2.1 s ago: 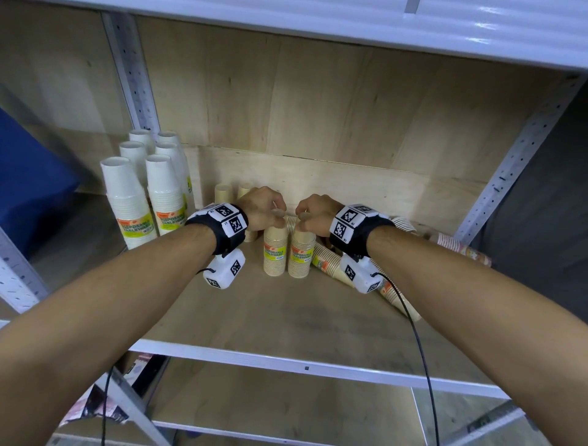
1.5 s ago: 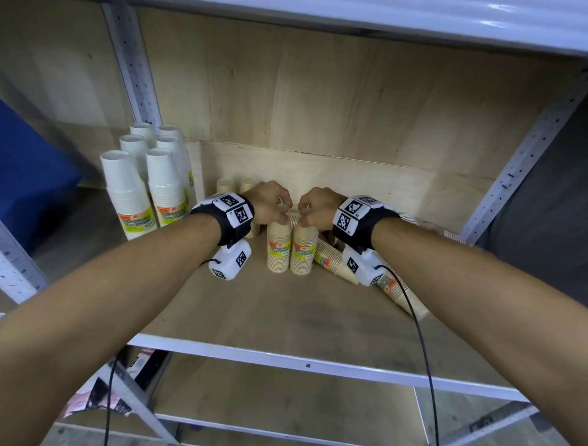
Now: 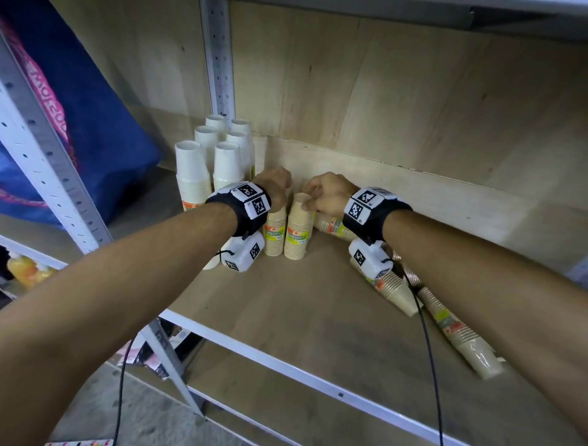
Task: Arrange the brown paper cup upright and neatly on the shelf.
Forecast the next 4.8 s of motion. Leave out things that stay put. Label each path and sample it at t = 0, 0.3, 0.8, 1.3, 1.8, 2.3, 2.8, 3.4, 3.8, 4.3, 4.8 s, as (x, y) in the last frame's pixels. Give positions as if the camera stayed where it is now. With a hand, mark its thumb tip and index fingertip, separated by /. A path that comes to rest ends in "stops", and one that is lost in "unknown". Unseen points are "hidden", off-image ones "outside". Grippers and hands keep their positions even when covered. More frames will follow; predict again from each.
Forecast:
brown paper cup stack: (275, 232) (276, 205) stops
brown paper cup stack: (298, 228) (324, 218) stops
brown paper cup stack: (390, 286) (390, 286) (390, 286) (404, 297) (401, 296) (399, 273) (397, 268) (393, 272) (394, 274) (393, 275) (351, 266)
brown paper cup stack: (458, 333) (458, 333) (458, 333) (451, 318) (447, 320) (450, 299) (416, 284) (415, 283) (415, 284) (415, 283) (374, 275)
left hand: (276, 194)/(287, 182) (304, 178)/(311, 162) (393, 239)/(405, 219) (412, 308)/(423, 292) (400, 315)/(414, 303) (414, 285)/(425, 266) (411, 257)/(416, 239) (421, 244)/(418, 234) (425, 247)/(422, 232) (413, 248)/(417, 239) (359, 236)/(369, 231)
right hand: (302, 207)/(307, 196) (332, 203)/(337, 191) (422, 257)/(428, 248) (450, 327)/(464, 319) (448, 346)/(474, 317) (474, 296)/(484, 282) (425, 262)/(433, 251) (423, 265)/(430, 249) (422, 254)/(432, 241) (425, 262)/(432, 247) (382, 252)/(389, 241)

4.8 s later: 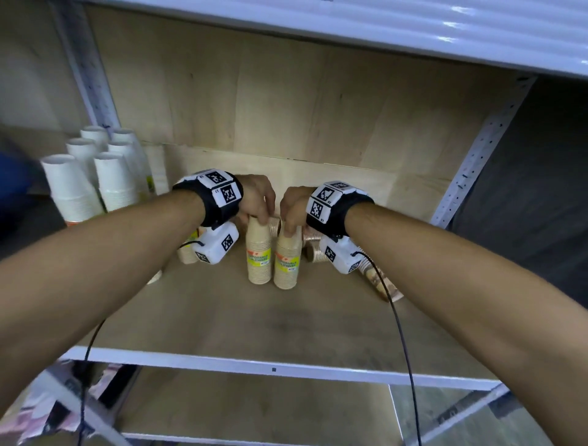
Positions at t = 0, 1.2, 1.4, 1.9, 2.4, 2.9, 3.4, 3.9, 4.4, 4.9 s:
brown paper cup stack: (259, 251) (171, 255) (171, 252) (178, 220) stops
brown paper cup stack: (288, 257) (202, 251) (201, 249) (201, 221) stops
brown paper cup stack: (313, 226) (313, 226) (313, 226) (313, 226) (313, 226) (331, 216) (330, 218) (326, 213) (315, 205) (304, 223)
brown paper cup stack: (329, 242) (329, 242) (329, 242) (329, 242) (329, 242) (332, 236) (329, 239) (331, 233) (326, 222) (324, 226)
left hand: (264, 224)/(272, 218) (177, 224)/(182, 216) (175, 217)/(184, 208) (226, 188)/(230, 179) (297, 212)/(300, 202) (321, 231)/(325, 223) (320, 241)/(325, 228) (316, 241)/(318, 228) (308, 242)/(312, 212) (300, 251)/(302, 224)
right hand: (285, 234)/(292, 224) (196, 235)/(204, 220) (195, 226)/(201, 212) (263, 199)/(263, 184) (334, 232)/(336, 218) (345, 251)/(346, 234) (345, 257)/(342, 241) (346, 253)/(341, 235) (336, 237)/(333, 218) (328, 223)/(322, 208)

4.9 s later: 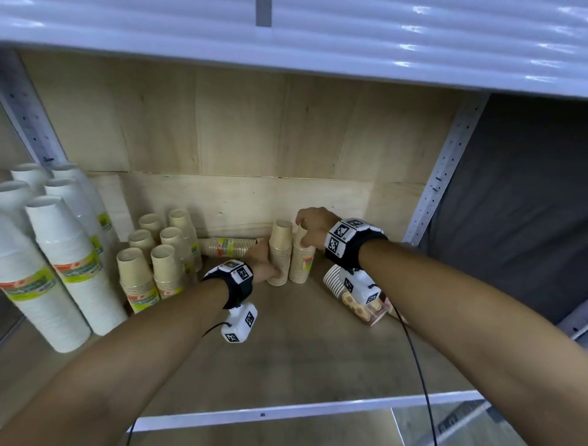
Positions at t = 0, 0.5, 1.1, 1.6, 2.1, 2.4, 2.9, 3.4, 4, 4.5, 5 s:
brown paper cup stack: (279, 253) (280, 255) (279, 261) (278, 260) (278, 261) (279, 261) (279, 260) (274, 259) (226, 284) (156, 318) (129, 324)
brown paper cup stack: (301, 256) (302, 260) (301, 259) (302, 259) (302, 260) (303, 260) (303, 260) (299, 259) (257, 291) (192, 329) (159, 339)
left hand: (281, 274)/(281, 245) (299, 241)/(283, 225) (294, 223)/(285, 215) (298, 225)/(286, 212) (294, 229)/(289, 214) (293, 230)/(289, 220) (292, 228)/(287, 221) (282, 229)/(283, 219) (233, 248)/(235, 241) (158, 283)/(158, 273) (128, 289)/(130, 279)
right hand: (307, 243)/(299, 227) (307, 237)/(305, 227) (303, 233)/(302, 225) (295, 230)/(304, 224) (295, 232)/(302, 224) (298, 233)/(302, 225) (302, 234)/(299, 222) (294, 233)/(295, 222) (245, 254)/(251, 242) (186, 286)/(192, 271) (149, 298)/(165, 282)

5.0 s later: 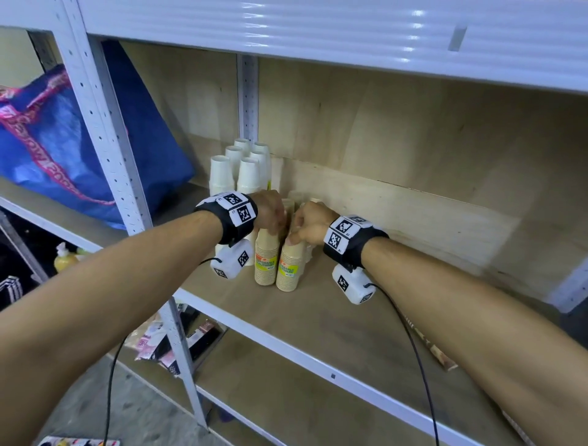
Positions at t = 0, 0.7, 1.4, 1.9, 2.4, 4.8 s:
brown paper cup stack: (266, 257) (268, 235) stops
brown paper cup stack: hidden (349, 240) (349, 240) (353, 242) (356, 244) (374, 260)
brown paper cup stack: hidden hidden (398, 250) (392, 249) (386, 249) (417, 240)
left hand: (275, 231)/(276, 227) (292, 199)/(298, 196) (366, 232)/(373, 215) unknown
right hand: (286, 242)/(297, 236) (313, 224)/(316, 213) (397, 236)/(403, 224) (396, 251)/(405, 238) (400, 257)/(402, 249) (431, 253)/(431, 239)

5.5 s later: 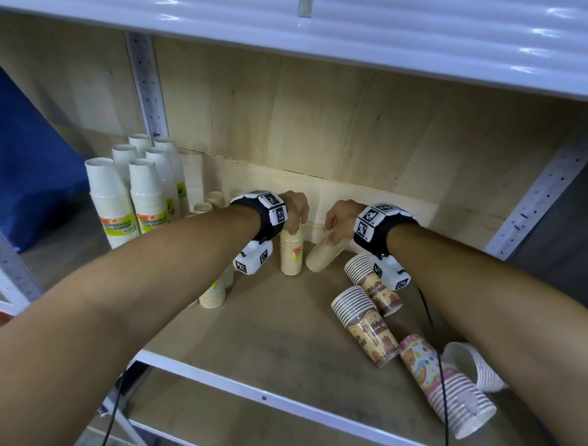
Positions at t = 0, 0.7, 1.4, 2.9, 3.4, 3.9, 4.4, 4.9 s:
brown paper cup stack: (291, 250) (290, 254) (292, 255) (290, 256) (260, 294) (149, 368) (91, 376) (81, 377)
brown paper cup stack: (327, 251) (315, 260) (317, 259) (316, 259) (295, 272) (231, 293) (199, 299) (198, 296)
left hand: (292, 228)/(302, 218) (303, 221)/(307, 212) (308, 221)/(303, 211) (297, 226)/(302, 223) (269, 239)/(270, 233) (193, 252)/(201, 244) (156, 266)/(165, 254) (152, 268)/(167, 257)
right hand: (329, 242)/(329, 230) (313, 244)/(314, 227) (314, 231)/(324, 229) (317, 232)/(320, 224) (297, 247)/(297, 241) (225, 268)/(232, 258) (183, 276)/(190, 266) (174, 274)/(184, 259)

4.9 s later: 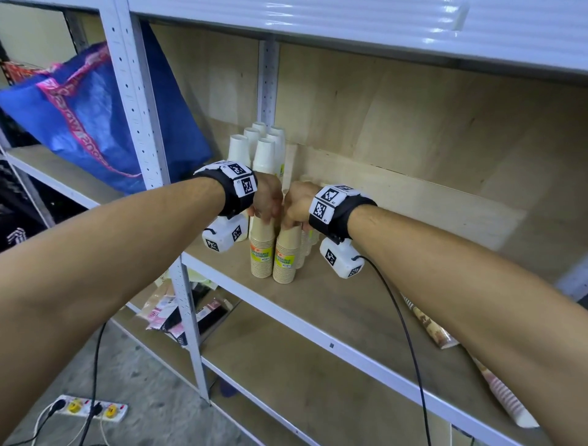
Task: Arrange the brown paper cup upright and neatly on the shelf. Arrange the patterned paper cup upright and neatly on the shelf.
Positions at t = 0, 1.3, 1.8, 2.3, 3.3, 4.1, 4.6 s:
brown paper cup stack: (262, 248) (265, 265) stops
brown patterned paper cup stack: (433, 326) (433, 326) (438, 326) (444, 332) (399, 265) (343, 246) (338, 250)
pink patterned paper cup stack: (504, 394) (504, 394) (503, 378) (499, 378) (463, 302) (372, 258) (367, 260)
left hand: (265, 219)/(274, 215) (447, 270)/(464, 261) (440, 323)/(466, 314) (430, 329)/(464, 321) (414, 258)/(437, 242) (353, 235)/(359, 218) (344, 239)/(352, 226)
right hand: (282, 225)/(288, 217) (498, 305)/(518, 299) (471, 345)/(492, 341) (470, 367)/(496, 344) (444, 285)/(461, 260) (375, 252)/(384, 228) (368, 253)/(376, 229)

